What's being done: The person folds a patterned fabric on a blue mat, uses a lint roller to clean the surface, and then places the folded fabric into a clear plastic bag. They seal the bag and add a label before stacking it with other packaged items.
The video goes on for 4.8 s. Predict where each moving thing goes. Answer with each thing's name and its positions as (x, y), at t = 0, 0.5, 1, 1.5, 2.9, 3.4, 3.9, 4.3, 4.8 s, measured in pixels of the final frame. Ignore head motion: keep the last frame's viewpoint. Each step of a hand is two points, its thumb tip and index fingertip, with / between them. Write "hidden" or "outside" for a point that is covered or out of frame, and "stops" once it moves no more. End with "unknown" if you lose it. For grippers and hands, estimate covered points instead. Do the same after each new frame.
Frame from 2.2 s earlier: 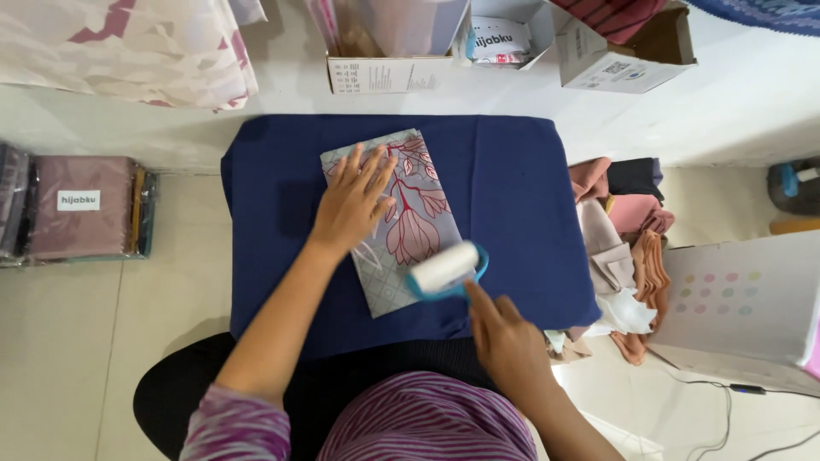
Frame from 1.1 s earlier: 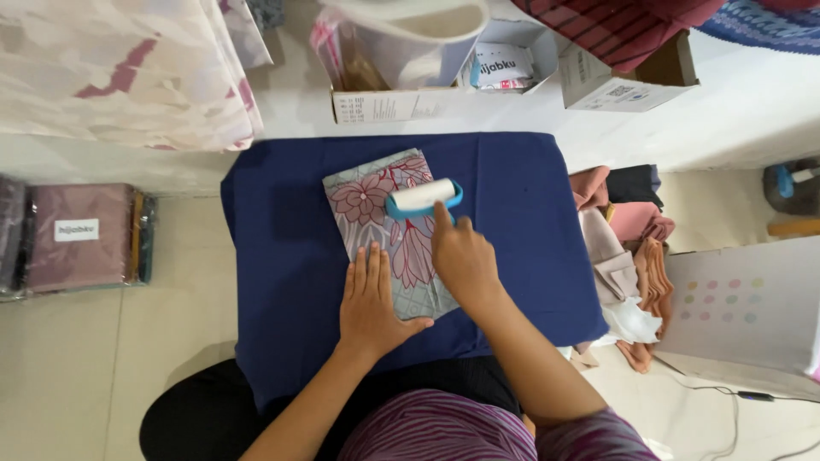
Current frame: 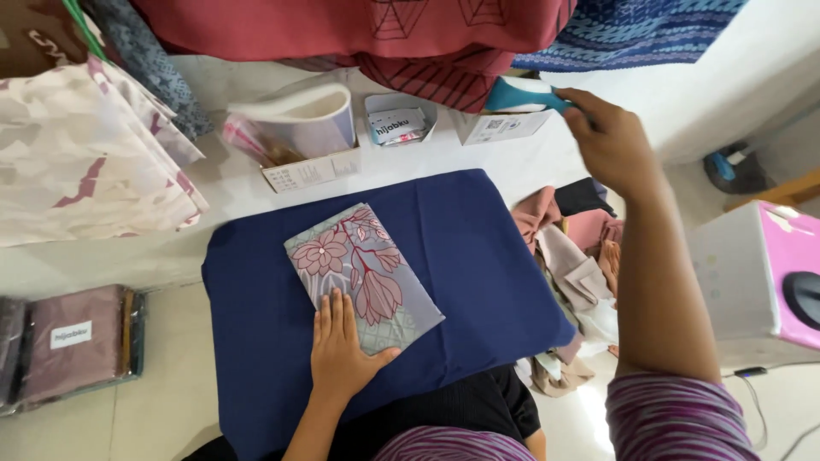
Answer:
grey floral patterned fabric: (363, 279) (363, 279) (363, 279) (350, 281) (352, 278) (341, 251) (333, 252) (334, 252) (329, 243)
blue-handled lint roller: (528, 96) (520, 90) (515, 108) stops
left hand: (401, 349)/(344, 297) (404, 352)/(347, 299) (402, 351)/(350, 300) (375, 375)/(374, 330) (338, 380)/(336, 300) (300, 267)/(301, 276) (291, 266)/(290, 272) (294, 269)/(285, 266) (331, 248)/(315, 228)
right hand: (570, 114)/(561, 95) (555, 95)/(544, 83) (524, 109)/(537, 87) (405, 354)/(366, 317) (402, 274)/(397, 272) (370, 230)/(373, 231) (366, 222)/(369, 220) (365, 225)/(373, 217) (330, 246)/(321, 216)

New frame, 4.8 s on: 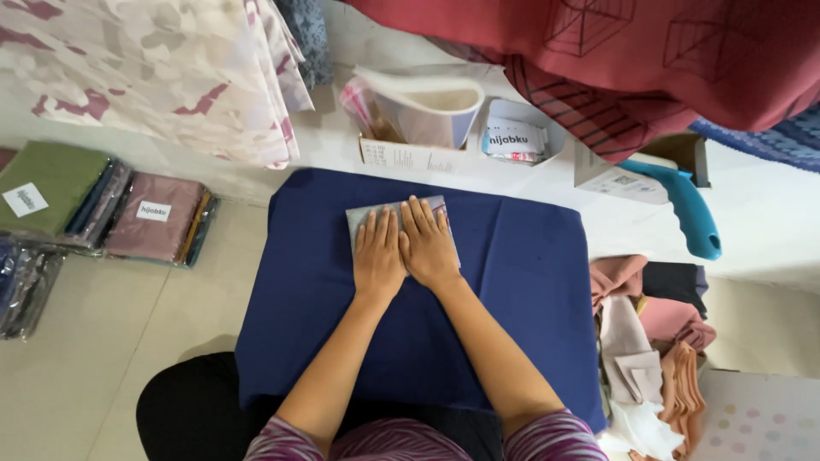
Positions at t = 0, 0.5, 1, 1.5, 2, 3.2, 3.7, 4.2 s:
blue-handled lint roller: (671, 183) (671, 183) (671, 183) (671, 183) (741, 177) (423, 249) (426, 267) (417, 213)
left hand: (402, 237)/(395, 213) (406, 250)/(380, 214) (410, 253)/(383, 215) (383, 246)/(364, 218) (371, 249)/(354, 222) stops
right hand: (402, 237)/(404, 204) (411, 232)/(427, 202) (504, 225)/(507, 203) (683, 172)/(693, 164) (737, 218)/(773, 176) (432, 274)/(437, 257) (439, 295)/(442, 277) (425, 237)/(430, 223)

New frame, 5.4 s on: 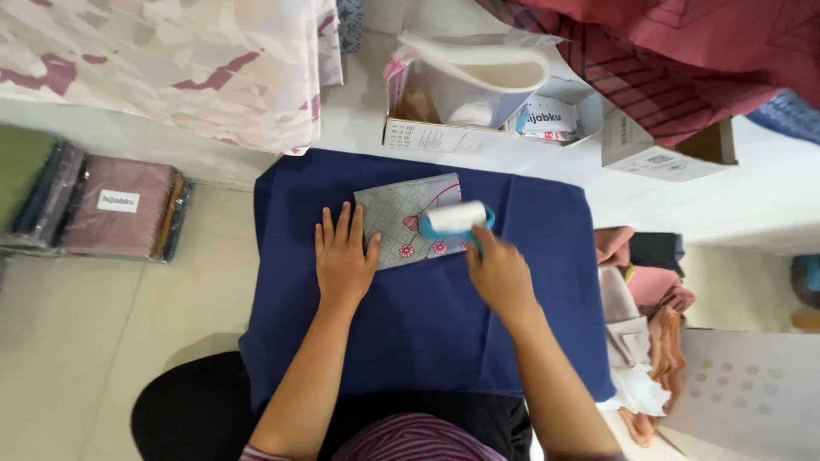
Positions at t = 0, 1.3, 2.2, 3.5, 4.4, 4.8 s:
grey floral patterned fabric: (407, 222) (407, 222) (407, 222) (414, 220) (432, 275) (420, 266)
blue-handled lint roller: (457, 222) (411, 226) (397, 194) (547, 248) (556, 255) (556, 255)
left hand: (379, 235)/(361, 207) (387, 253)/(349, 199) (390, 258)/(355, 209) (402, 270)/(401, 251) (393, 241)/(385, 221) (391, 260)/(381, 239)
right hand: (472, 248)/(474, 232) (425, 253)/(424, 230) (408, 217)/(409, 206) (549, 278)/(560, 254) (469, 243)/(474, 237) (512, 265)/(525, 246)

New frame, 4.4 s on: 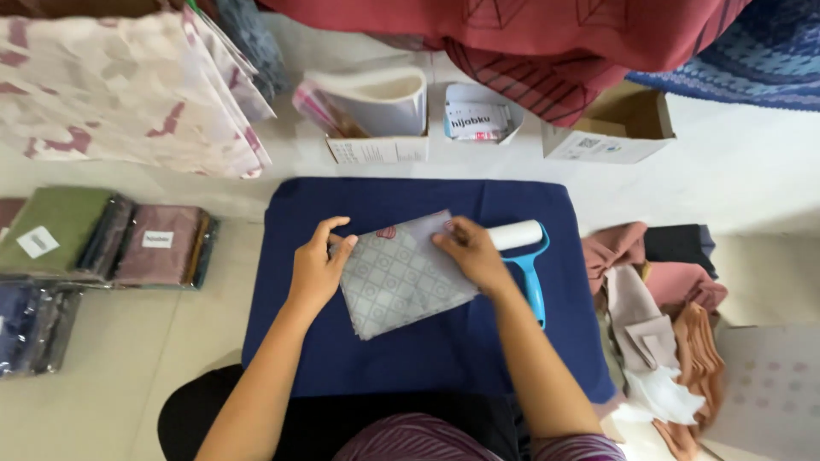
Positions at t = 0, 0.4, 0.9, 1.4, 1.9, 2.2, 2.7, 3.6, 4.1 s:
blue-handled lint roller: (521, 252) (521, 252) (472, 229) (419, 243) (383, 250) (439, 234) (422, 261) (462, 266) (664, 111)
left hand: (353, 239)/(347, 223) (359, 260)/(349, 241) (379, 288)/(364, 252) (359, 283)/(351, 246) (357, 283)/(347, 247) (358, 282)/(349, 246) (357, 281)/(348, 246) (361, 281)/(352, 245) (366, 283)/(355, 248)
right hand: (432, 240)/(438, 235) (473, 258)/(482, 240) (484, 246)/(497, 240) (429, 226)/(450, 234) (392, 231)/(420, 236) (446, 216)/(475, 223) (432, 246)/(458, 250) (477, 246)/(499, 256) (687, 114)/(663, 153)

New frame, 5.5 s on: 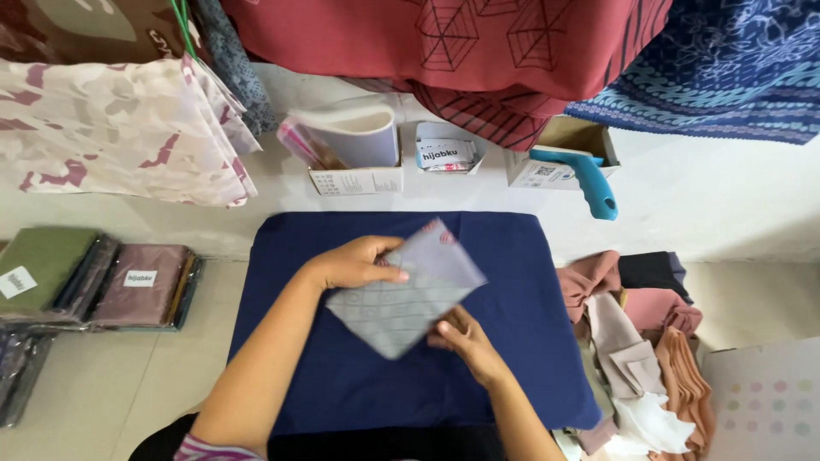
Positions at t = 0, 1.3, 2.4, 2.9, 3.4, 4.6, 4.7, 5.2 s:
grey floral patterned fabric: (407, 289) (464, 295) (461, 299) (461, 299) (461, 299) (468, 299) (478, 312) (480, 331)
clear plastic bag: hidden (386, 91) (419, 265) (325, 294) (336, 317) (318, 298) stops
left hand: (400, 279)/(413, 261) (389, 46)/(376, 63) (479, 223)/(451, 215) (403, 290)/(391, 284) (369, 321)/(363, 319) (449, 291)/(437, 232) (466, 307)/(458, 259) (451, 304)/(463, 295)
right hand: (442, 326)/(434, 307) (483, 293)/(488, 265) (536, 299)/(476, 224) (410, 304)/(413, 293) (408, 319)/(424, 289) (472, 304)/(480, 289) (487, 319)/(496, 300) (507, 321)/(494, 306)

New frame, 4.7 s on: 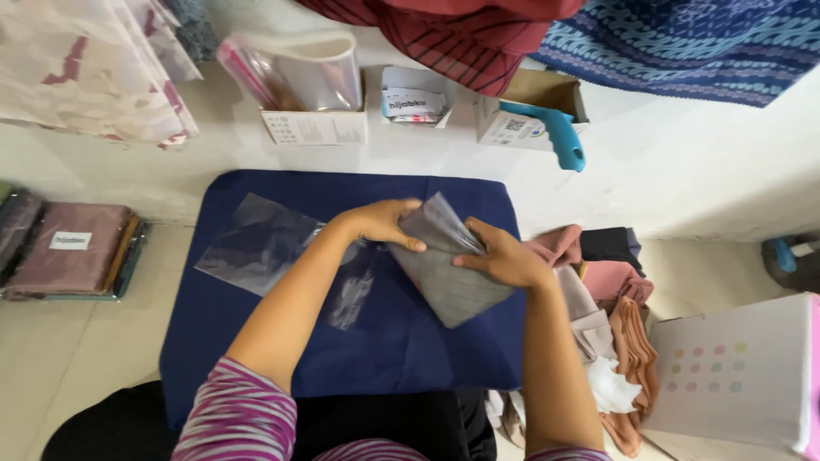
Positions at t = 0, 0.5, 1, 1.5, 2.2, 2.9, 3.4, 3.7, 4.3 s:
grey floral patterned fabric: (446, 261) (448, 284) (451, 280) (424, 249) (360, 278) (345, 273) (314, 268) (309, 252) (312, 270)
clear plastic bag: (275, 254) (275, 254) (275, 254) (286, 241) (279, 237) (284, 208) (294, 214) (297, 219) (302, 236)
left hand: (433, 255)/(427, 209) (420, 258)/(433, 248) (414, 258)/(441, 253) (328, 278)/(325, 272) (307, 257)/(309, 254) (301, 241)/(288, 224) (277, 230)/(274, 242) (294, 250)/(282, 244) (297, 263)/(278, 253)
right hand: (454, 265)/(463, 246) (475, 270)/(462, 254) (453, 300)/(446, 270) (447, 268)/(429, 240) (381, 283)/(360, 263) (352, 269)/(341, 243) (319, 262)/(316, 236) (308, 255)/(324, 238) (344, 264)/(335, 258)

